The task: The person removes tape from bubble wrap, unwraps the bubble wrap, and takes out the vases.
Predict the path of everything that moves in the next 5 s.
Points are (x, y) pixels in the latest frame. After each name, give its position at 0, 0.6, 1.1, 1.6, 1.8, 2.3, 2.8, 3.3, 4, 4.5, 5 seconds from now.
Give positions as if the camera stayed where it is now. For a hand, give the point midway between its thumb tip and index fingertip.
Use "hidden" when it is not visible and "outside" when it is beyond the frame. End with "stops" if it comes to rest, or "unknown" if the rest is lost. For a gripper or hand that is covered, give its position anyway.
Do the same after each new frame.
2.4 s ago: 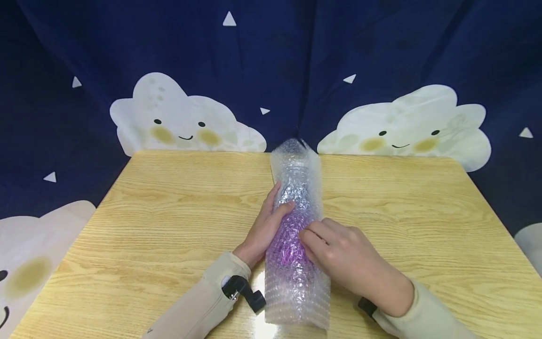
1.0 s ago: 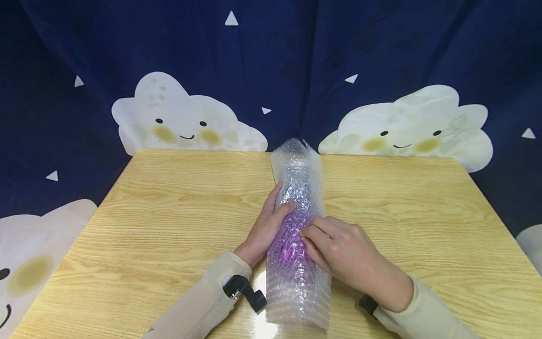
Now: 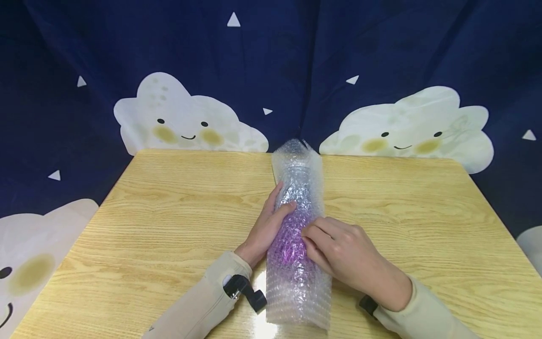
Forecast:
right hand: (305, 237) (306, 238) (306, 239) (306, 240) (306, 240) (310, 239) (313, 238) (314, 241) (315, 247) (320, 247) (324, 248)

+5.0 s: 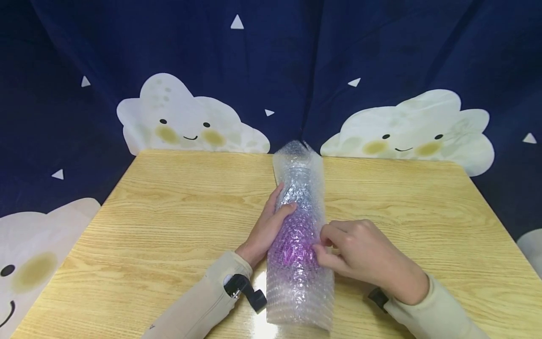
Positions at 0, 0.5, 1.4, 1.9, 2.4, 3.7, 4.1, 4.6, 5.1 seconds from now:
right hand: (325, 249) (330, 249) (339, 246) (331, 247) (325, 248) (329, 246) (325, 236) (320, 233) (318, 225)

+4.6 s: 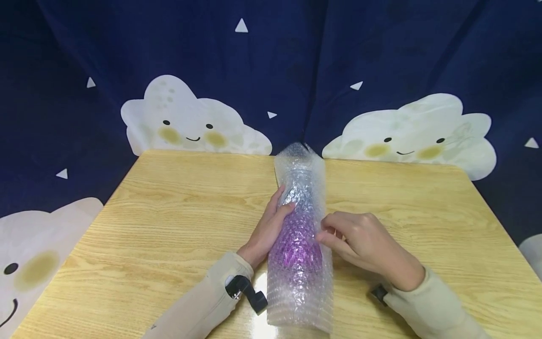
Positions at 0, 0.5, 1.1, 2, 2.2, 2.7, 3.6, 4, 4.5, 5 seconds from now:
right hand: (322, 235) (319, 227) (310, 219) stops

